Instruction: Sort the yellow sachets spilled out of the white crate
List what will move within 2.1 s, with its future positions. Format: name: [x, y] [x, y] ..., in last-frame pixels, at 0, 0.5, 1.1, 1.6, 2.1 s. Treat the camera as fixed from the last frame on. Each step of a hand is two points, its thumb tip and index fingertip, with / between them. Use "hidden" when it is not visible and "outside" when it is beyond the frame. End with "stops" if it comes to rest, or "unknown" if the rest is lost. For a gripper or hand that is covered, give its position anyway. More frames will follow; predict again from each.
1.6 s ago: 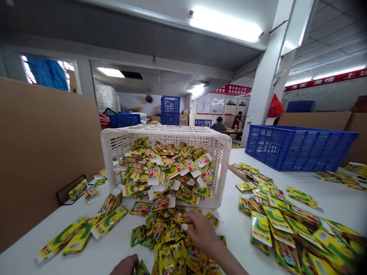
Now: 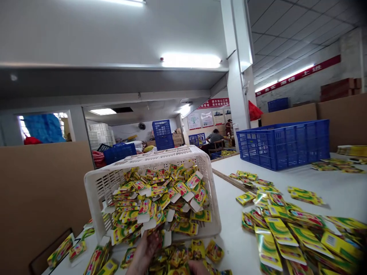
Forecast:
yellow crayon carton: hidden hidden outside outside [205, 239]

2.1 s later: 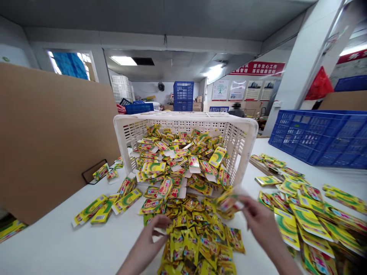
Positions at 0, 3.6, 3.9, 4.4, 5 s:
yellow crayon carton: hidden hidden [154, 213] [165, 232] [183, 254]
yellow sachets: hidden [194, 223] [189, 234] [184, 252] [191, 243]
right hand: [239, 205]/[233, 202] [193, 232]/[194, 218] [189, 236]/[183, 229] [181, 253]/[177, 239] [203, 249]/[188, 247]

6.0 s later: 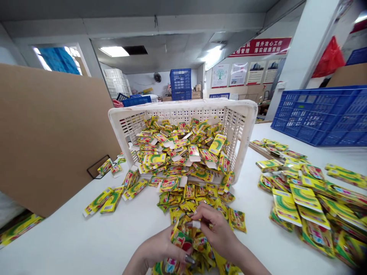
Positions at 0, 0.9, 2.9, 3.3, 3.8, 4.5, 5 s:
yellow crayon carton: [171, 184] [171, 184] [157, 192] [188, 236] [190, 238] [190, 235] hidden
yellow sachets: hidden hidden [207, 200] [202, 204] [194, 228] hidden hidden
left hand: [191, 265]/[193, 242] [159, 203]/[159, 200] [160, 188]/[162, 188] [198, 231]/[199, 223] [200, 247]/[202, 236] [197, 257]/[188, 207] [170, 216]/[164, 198]

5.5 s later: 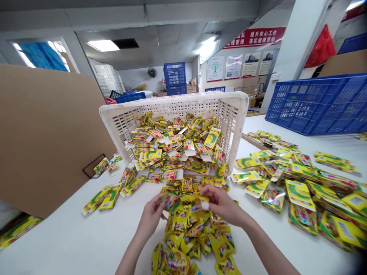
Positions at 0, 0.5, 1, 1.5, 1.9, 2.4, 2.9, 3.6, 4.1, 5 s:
yellow crayon carton: [171, 175] [171, 175] [174, 173] [173, 183] [193, 230] [184, 228] [217, 182] hidden hidden hidden
yellow sachets: [199, 205] [187, 202] [199, 193] [213, 187] [198, 208] hidden hidden hidden hidden hidden
yellow sachets: hidden hidden hidden hidden hidden hidden hidden [210, 186] [190, 200] [212, 183]
left hand: [168, 200]/[168, 195] [185, 208]/[187, 204] [178, 175]/[179, 171] [178, 188]/[179, 183] [212, 242]/[209, 227] [191, 240]/[196, 218] [179, 213]/[180, 191] [172, 198]/[169, 190] [181, 201]/[179, 200] [202, 219]/[202, 210]
right hand: [202, 205]/[200, 201] [193, 207]/[192, 189] [203, 201]/[198, 199] [211, 186]/[209, 187] [199, 205]/[196, 203] [197, 215]/[193, 214] [226, 185]/[224, 188] [214, 189]/[219, 191] [190, 204]/[194, 195] [216, 182]/[218, 181]

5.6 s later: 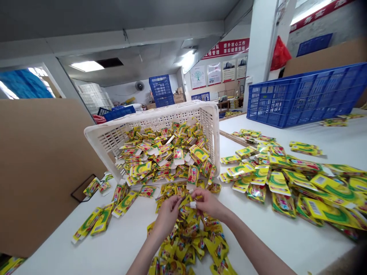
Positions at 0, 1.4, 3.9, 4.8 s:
yellow sachets: [187, 202] [186, 209] hidden hidden
left hand: [180, 197]/[184, 203] [168, 210]/[165, 196] [180, 250]/[179, 228] [167, 225]/[170, 213]
right hand: [190, 203]/[194, 199] [189, 204]/[188, 205] [217, 180]/[211, 175] [187, 220]/[184, 216]

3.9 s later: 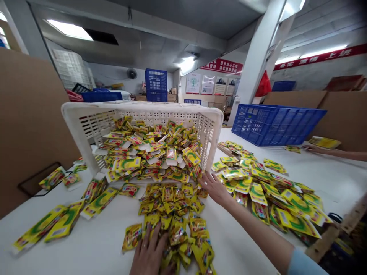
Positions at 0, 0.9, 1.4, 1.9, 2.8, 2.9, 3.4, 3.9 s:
yellow crayon carton: hidden [196, 197] [196, 197] [196, 197] [196, 197] [196, 197] [196, 201] [168, 244]
yellow sachets: hidden [175, 217] [181, 236] [172, 251] [234, 229] [230, 222] [209, 200] [222, 233]
left hand: [165, 261]/[164, 237] [159, 234]/[160, 220] [156, 231]/[153, 228] [166, 241]/[177, 244] [188, 196]/[180, 181] [187, 198]/[180, 183] [186, 203]/[187, 197] [188, 237]/[185, 228]
right hand: [207, 187]/[201, 181] [179, 228]/[175, 223] [184, 234]/[182, 234] [179, 238]/[162, 225] [236, 230]/[228, 226] [232, 222]/[224, 219] [206, 193]/[207, 196] [215, 235]/[208, 228]

